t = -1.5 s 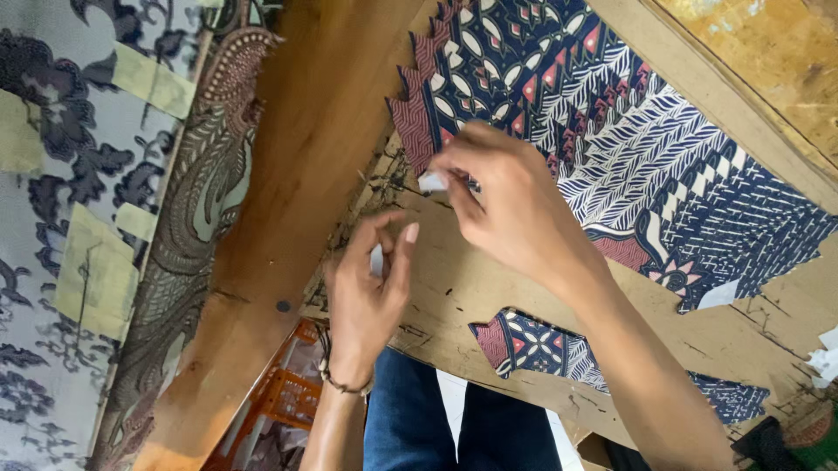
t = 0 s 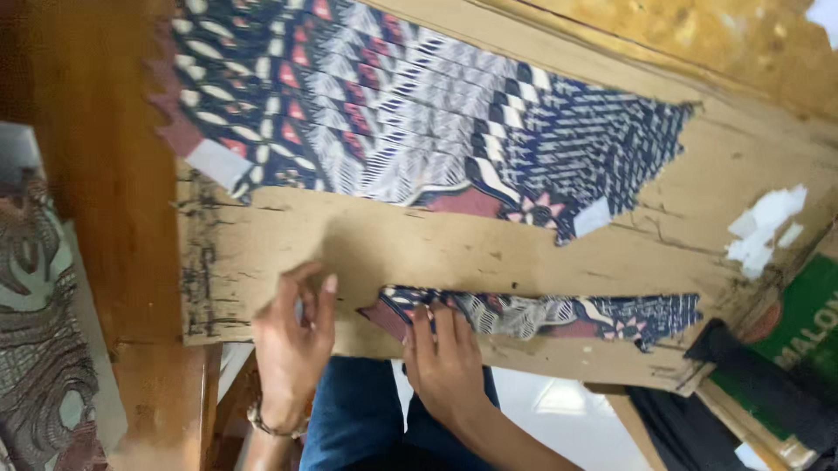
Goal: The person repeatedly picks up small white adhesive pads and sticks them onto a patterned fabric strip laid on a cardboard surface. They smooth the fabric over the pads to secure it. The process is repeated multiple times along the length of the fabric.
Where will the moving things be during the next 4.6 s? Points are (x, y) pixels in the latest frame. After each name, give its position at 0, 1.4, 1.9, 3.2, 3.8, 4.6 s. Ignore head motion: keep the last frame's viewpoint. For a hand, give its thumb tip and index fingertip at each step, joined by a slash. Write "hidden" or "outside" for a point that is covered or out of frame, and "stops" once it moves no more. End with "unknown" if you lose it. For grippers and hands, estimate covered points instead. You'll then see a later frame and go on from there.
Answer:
small stack of white pads: (300, 310) hidden hidden (580, 284) (576, 270) (556, 274)
navy patterned fabric strip: (524, 315) (524, 324) (439, 226) (416, 189) stops
left hand: (330, 282)/(317, 268) (424, 337)/(421, 325) (189, 200)/(194, 221) (599, 284)/(578, 202) (604, 274)/(592, 239) (581, 253)/(581, 242)
right hand: (409, 336)/(419, 307) (661, 347)/(655, 319) (629, 242)/(638, 228) (603, 306)/(617, 282) (599, 294)/(597, 283) (615, 230)/(615, 216)

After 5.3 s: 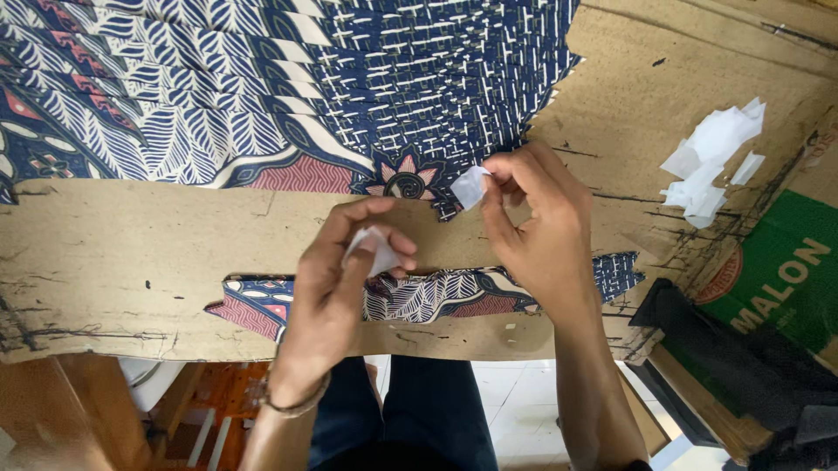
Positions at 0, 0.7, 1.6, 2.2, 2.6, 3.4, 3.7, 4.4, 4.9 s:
white adhesive pad: (469, 187) (433, 182) stops
white adhesive pad: hidden hidden (103, 262) outside outside outside stops
small stack of white pads: (372, 251) (262, 297) (60, 303) outside (23, 309) (133, 356) (163, 351) hidden hidden
navy patterned fabric strip: (432, 294) (432, 294) (432, 294) (432, 294) (432, 294) (424, 283) (424, 280) (419, 277) (371, 276)
left hand: (370, 241)/(390, 203) (280, 283)/(248, 220) (32, 279)/(61, 243) outside outside (159, 321)/(165, 306) (196, 318)/(193, 300) (301, 350)/(313, 327) (14, 309)/(50, 292)
right hand: (484, 183)/(486, 169) (484, 205)/(514, 197) (73, 275)/(76, 265) outside outside (245, 320)/(250, 293) (265, 305)/(264, 283) (316, 349)/(325, 329) (525, 319)/(527, 305)

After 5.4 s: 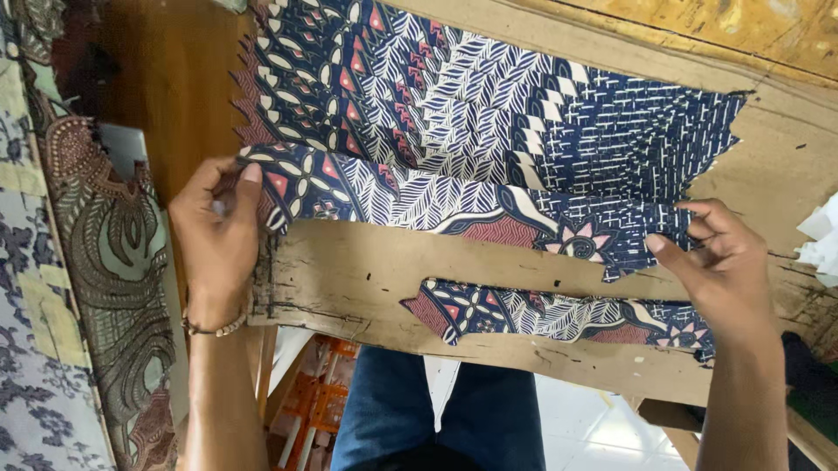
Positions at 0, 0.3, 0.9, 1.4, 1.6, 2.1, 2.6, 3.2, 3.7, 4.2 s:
white adhesive pad: hidden hidden hidden hidden hidden (649, 276) (673, 236) (677, 225) (675, 224) (652, 222)
small stack of white pads: hidden hidden (500, 277) (625, 290) (628, 293) (604, 298) (608, 286) hidden hidden (530, 291)
navy patterned fabric strip: (458, 209) (467, 196) (487, 200) stops
left hand: (253, 169)/(257, 168) (276, 163)/(257, 161) (493, 266)/(509, 230) (648, 283)/(603, 217) (649, 291)/(562, 225) (622, 299)/(616, 274) (609, 284)/(623, 287) (641, 262)/(659, 225) (643, 256)/(648, 222) (535, 297)/(523, 257)
right hand: (651, 242)/(664, 216) (652, 233)/(691, 203) (538, 329)/(551, 301) (658, 295)/(669, 276) (672, 291)/(682, 267) (658, 279)/(652, 274) (684, 243)/(686, 238) (680, 232)/(683, 232) (677, 231)/(706, 215) (569, 299)/(572, 269)

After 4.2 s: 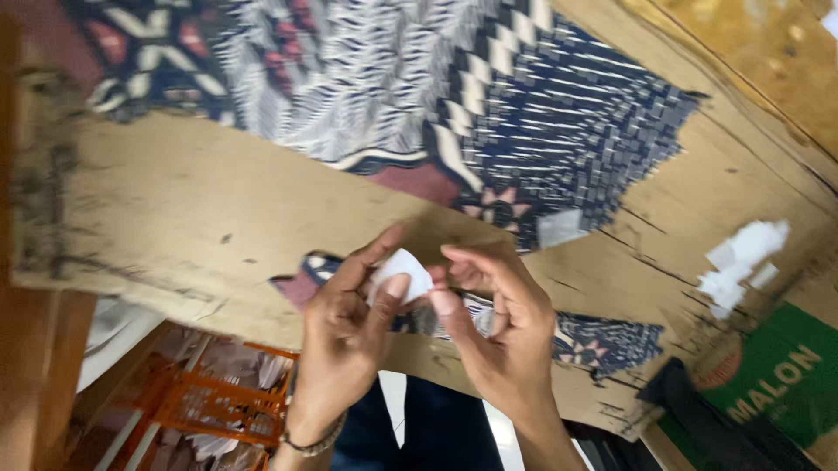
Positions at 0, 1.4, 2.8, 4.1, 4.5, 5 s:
white adhesive pad: hidden (247, 259) (59, 91) (13, 64) stops
small stack of white pads: (399, 277) (217, 269) (163, 222) (166, 263) (203, 308) hidden
left hand: (403, 286)/(401, 231) (253, 252)/(257, 247) (159, 225)/(177, 223) (180, 250)/(158, 265) (222, 302)/(227, 299) (330, 363)/(322, 341)
right hand: (444, 295)/(455, 258) (252, 237)/(258, 237) (104, 78)/(89, 66) (294, 311)/(307, 279) (317, 317)/(322, 295) (333, 361)/(334, 344)

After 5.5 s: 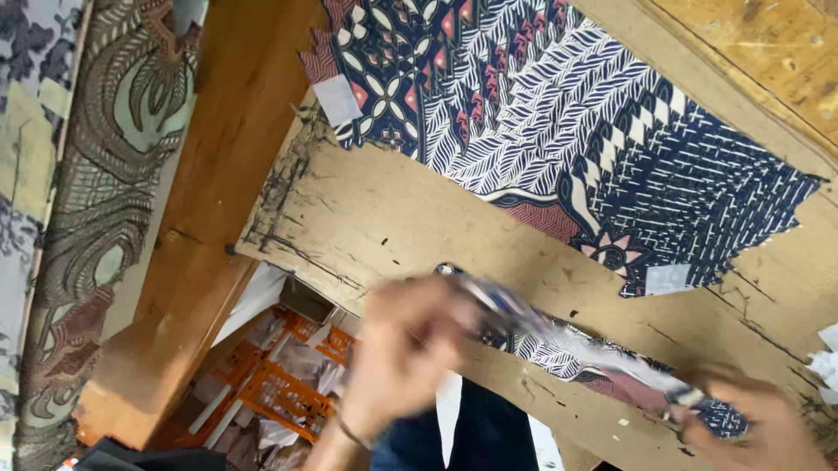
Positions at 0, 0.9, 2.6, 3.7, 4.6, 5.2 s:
small stack of white pads: hidden (269, 124) hidden hidden (626, 387) (536, 357)
navy patterned fabric strip: (576, 347) (498, 209) stops
stack of navy patterned fabric strips: (557, 360) (557, 360) (582, 368) (727, 309) (739, 314) (739, 314)
left hand: (467, 326)/(465, 321) (315, 107)/(301, 88) (475, 316)/(465, 299) (641, 398)/(628, 389) (629, 364)/(634, 336) (569, 346)/(573, 319)
right hand: (674, 414)/(668, 398) (688, 294)/(730, 270) (728, 463)/(738, 442) unknown

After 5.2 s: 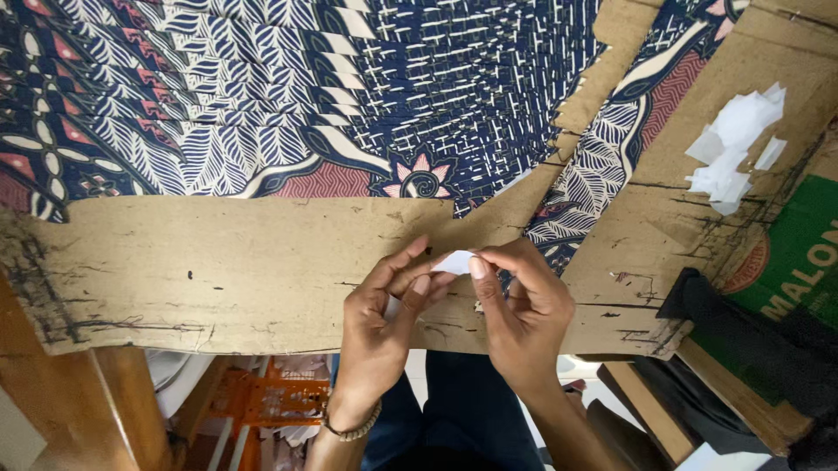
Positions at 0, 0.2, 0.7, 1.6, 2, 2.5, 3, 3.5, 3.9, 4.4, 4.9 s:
white adhesive pad: (454, 263) (455, 259) (471, 238) (478, 182) stops
white adhesive pad: hidden hidden hidden hidden (369, 262) (228, 290) (146, 257) (70, 276) (42, 246) outside outside
left hand: (422, 281)/(425, 245) (394, 273)/(419, 258) (467, 246)/(469, 245) (455, 227)/(464, 186) (349, 240)/(382, 195) (91, 304)/(190, 190) (158, 264)/(160, 252) (88, 276)/(40, 241) (73, 255)/(32, 237) (88, 245)/(14, 220) (91, 235)/(28, 213)
right hand: (478, 264)/(477, 252) (478, 269)/(476, 254) (480, 250)/(492, 227) (494, 174)/(502, 128) (501, 170)/(531, 119) (232, 297)/(239, 278) (147, 278)/(121, 246) (45, 300)/(31, 265) (15, 256)/(7, 251) outside outside

